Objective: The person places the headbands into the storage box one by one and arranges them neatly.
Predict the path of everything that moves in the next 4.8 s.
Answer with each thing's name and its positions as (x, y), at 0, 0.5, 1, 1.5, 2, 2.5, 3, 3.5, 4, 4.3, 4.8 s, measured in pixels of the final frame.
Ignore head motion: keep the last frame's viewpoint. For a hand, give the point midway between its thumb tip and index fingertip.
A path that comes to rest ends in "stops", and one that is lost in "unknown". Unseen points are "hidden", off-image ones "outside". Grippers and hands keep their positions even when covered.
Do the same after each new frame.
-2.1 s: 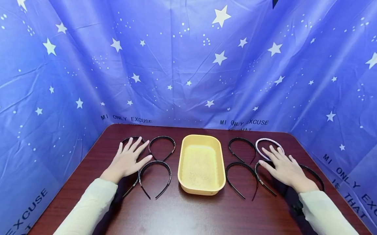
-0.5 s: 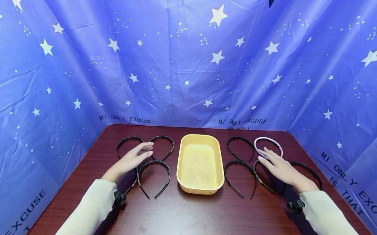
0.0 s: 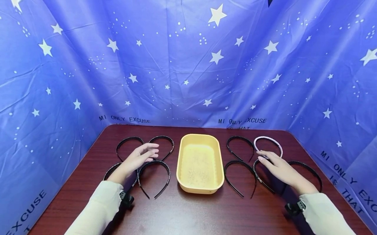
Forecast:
left hand: (159, 149) (166, 149) (174, 152) (178, 154) (181, 154) stops
right hand: (262, 156) (259, 158) (256, 159) (254, 162) (254, 164) (252, 163) (251, 164) (250, 165) (250, 164) stops

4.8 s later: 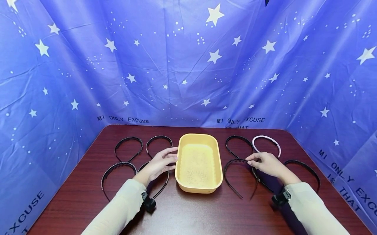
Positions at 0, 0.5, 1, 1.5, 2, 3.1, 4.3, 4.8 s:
black toothed headband: (236, 161) (236, 157) (237, 152) (234, 147) (227, 145) (210, 144) (198, 144) (195, 147)
right hand: (250, 162) (251, 160) (253, 155) (250, 151) (243, 149) (226, 148) (212, 148) (208, 149)

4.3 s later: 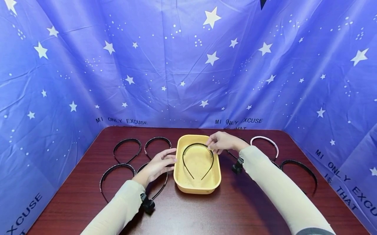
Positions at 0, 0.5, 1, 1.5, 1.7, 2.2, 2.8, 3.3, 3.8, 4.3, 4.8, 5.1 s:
black toothed headband: (197, 144) (193, 148) (192, 150) (193, 151) stops
right hand: (211, 148) (206, 150) (205, 153) (205, 154) (205, 154) (205, 154) (204, 153) (205, 152) (208, 149) (217, 147) (227, 148) (234, 149)

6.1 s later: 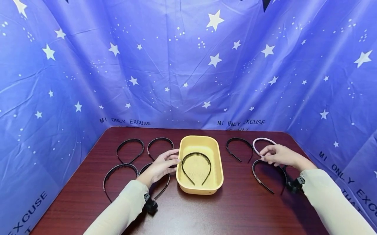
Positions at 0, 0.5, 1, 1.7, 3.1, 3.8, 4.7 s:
black toothed headband with light decorations: (264, 161) (264, 161) (264, 161) (265, 161) (265, 160) (265, 159) (254, 151)
right hand: (265, 158) (276, 164) (283, 165) (283, 166) (284, 166) (283, 165) (272, 156)

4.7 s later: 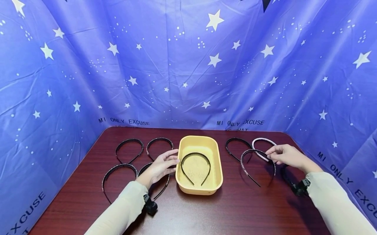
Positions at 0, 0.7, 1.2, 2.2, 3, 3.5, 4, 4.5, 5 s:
black toothed headband with light decorations: (254, 151) (242, 144) (229, 142) (212, 142) (201, 145) (196, 147) (195, 149) stops
right hand: (271, 156) (260, 151) (247, 149) (228, 147) (215, 149) (210, 150) (209, 152) stops

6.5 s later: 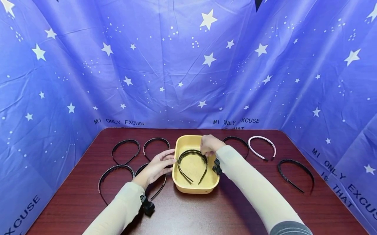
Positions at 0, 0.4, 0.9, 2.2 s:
right hand: (206, 153) (206, 153) (207, 149) (227, 144)

